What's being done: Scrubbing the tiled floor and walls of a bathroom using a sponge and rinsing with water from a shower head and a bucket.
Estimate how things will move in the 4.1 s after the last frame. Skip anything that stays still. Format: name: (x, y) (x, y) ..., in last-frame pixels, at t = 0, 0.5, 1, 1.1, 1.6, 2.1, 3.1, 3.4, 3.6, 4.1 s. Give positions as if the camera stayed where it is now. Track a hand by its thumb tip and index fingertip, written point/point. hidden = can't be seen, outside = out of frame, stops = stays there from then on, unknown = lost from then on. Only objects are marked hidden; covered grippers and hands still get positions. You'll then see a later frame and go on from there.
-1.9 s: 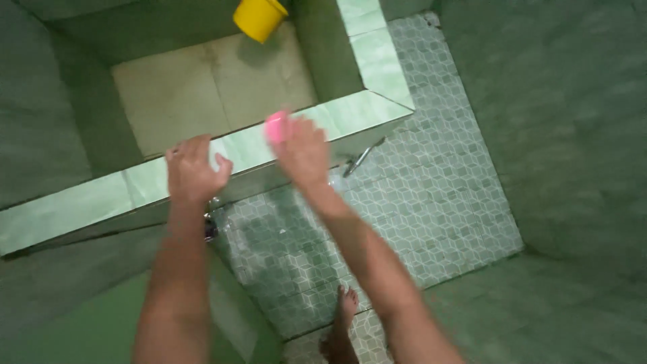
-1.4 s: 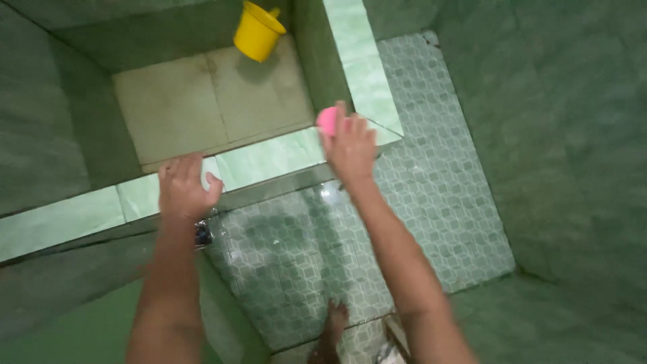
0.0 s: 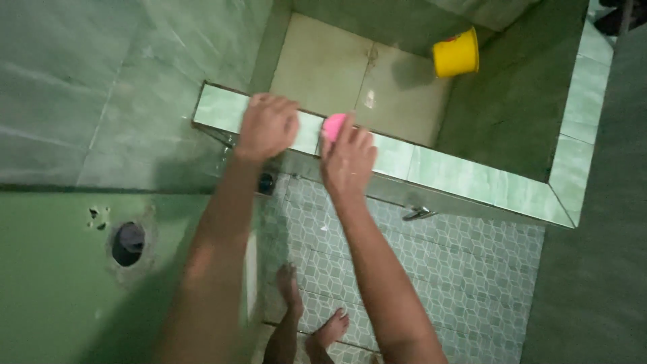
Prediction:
pink scrub brush: (336, 128) (359, 132) (462, 160) (420, 147) (335, 133) (558, 193) (615, 75) (607, 103) (595, 150) (611, 146)
left hand: (299, 118)/(300, 110) (267, 111)/(272, 103) (269, 109)/(274, 101) (269, 109)/(274, 102) (266, 110)/(272, 103) (400, 139)/(388, 128) (546, 179)/(519, 175) (538, 173)/(512, 172) (530, 168)/(510, 168) (503, 143)/(489, 150)
right hand: (324, 135)/(351, 116) (351, 137)/(375, 120) (452, 160)/(485, 150) (413, 148)/(442, 136) (327, 139)/(353, 118) (542, 191)/(574, 184) (602, 78)/(635, 63) (600, 108)/(623, 94) (588, 152)/(611, 138) (595, 146)/(622, 136)

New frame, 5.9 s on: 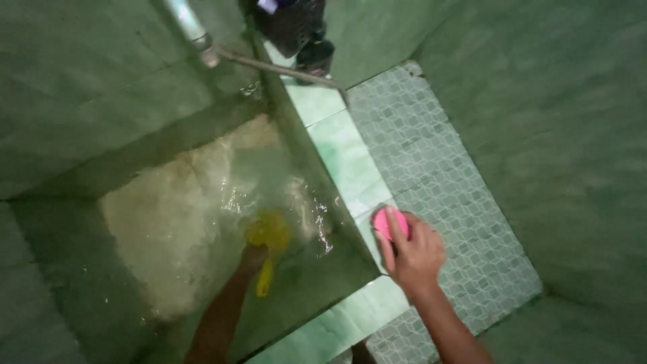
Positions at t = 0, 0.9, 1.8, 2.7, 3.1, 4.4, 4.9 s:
pink scrub brush: (390, 223) (404, 198) (439, 223) outside outside (576, 141) (599, 201)
yellow plastic water dipper: (268, 237) (323, 201) (392, 194) (293, 347) (285, 354) (348, 142) (301, 207)
left hand: (268, 236)/(267, 227) (368, 257)/(320, 205) (430, 250)/(385, 216) outside outside (481, 164)/(408, 156) (427, 118)/(418, 99)
right hand: (378, 229)/(389, 206) (401, 200)/(405, 179) (426, 234)/(425, 220) outside outside (568, 156)/(585, 124) (602, 204)/(605, 192)

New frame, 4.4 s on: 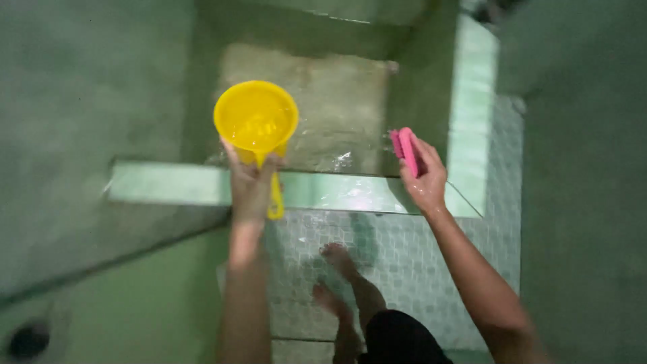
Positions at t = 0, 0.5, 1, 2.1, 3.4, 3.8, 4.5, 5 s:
pink scrub brush: (405, 151) (461, 216) (405, 201) (417, 219) (53, 298) outside outside outside
yellow plastic water dipper: (256, 121) (91, 171) stops
chrome shower head with hose: (310, 209) (310, 209) (385, 145) (415, 130) (62, 241) (31, 221) (54, 207) (50, 229)
left hand: (276, 153)/(229, 136) (268, 108)/(258, 89) (351, 83)/(340, 79) (377, 86)/(379, 128) (30, 332)/(59, 336) outside/(4, 345) outside outside
right hand: (400, 164)/(412, 137) (461, 218)/(472, 208) (407, 185)/(395, 183) (425, 222)/(399, 207) (22, 305)/(37, 288) outside outside outside

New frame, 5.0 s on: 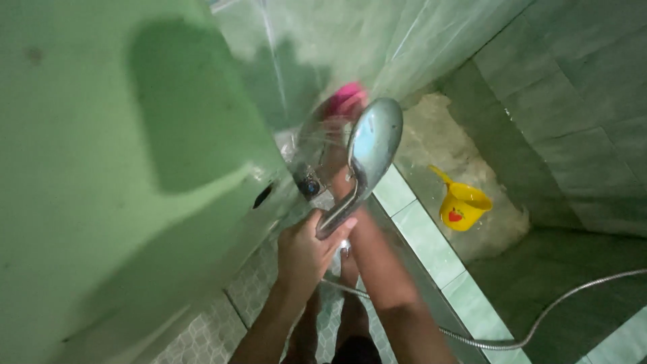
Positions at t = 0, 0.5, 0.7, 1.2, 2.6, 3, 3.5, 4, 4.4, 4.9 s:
pink scrub brush: (346, 100) (363, 86) (344, 95) (376, 81) (339, 105) (304, 124) (315, 125) (342, 123) (354, 116) (315, 87)
chrome shower head with hose: (371, 147) (363, 146) (358, 148) (339, 148) (301, 192) (317, 204) (288, 236) (284, 236) (280, 250) (278, 262)
left hand: (357, 222)/(329, 232) (348, 224)/(322, 231) (344, 223)/(319, 233) (329, 227)/(313, 237) (315, 249)/(310, 234) (320, 233)/(315, 240) (304, 249)/(303, 240) (297, 258)/(300, 260) (297, 271)/(299, 264) (300, 276)/(305, 283)
right hand: (295, 140)/(294, 141) (283, 154)/(292, 144) (280, 156)/(294, 142) (394, 113)/(392, 84) (322, 117)/(359, 95) (321, 142)/(327, 116) (342, 131)/(355, 116) (331, 128)/(358, 117) (350, 116)/(373, 109) (325, 107)/(323, 91)

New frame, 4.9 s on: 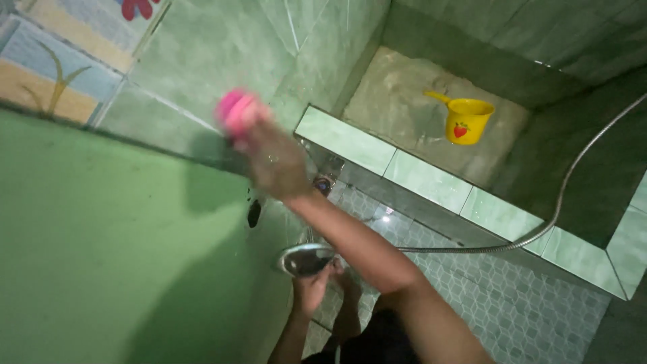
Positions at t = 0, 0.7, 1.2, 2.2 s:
pink scrub brush: (238, 112) (286, 157) (271, 151) (481, 234)
chrome shower head with hose: (306, 261) (300, 231) (297, 257) (495, 302)
left hand: (329, 263)/(337, 267) (325, 257)/(325, 252) (330, 271)/(331, 274) (459, 343)/(449, 334)
right hand: (253, 123)/(247, 111) (283, 147)/(297, 132) (284, 153)/(281, 143) (495, 228)/(471, 220)

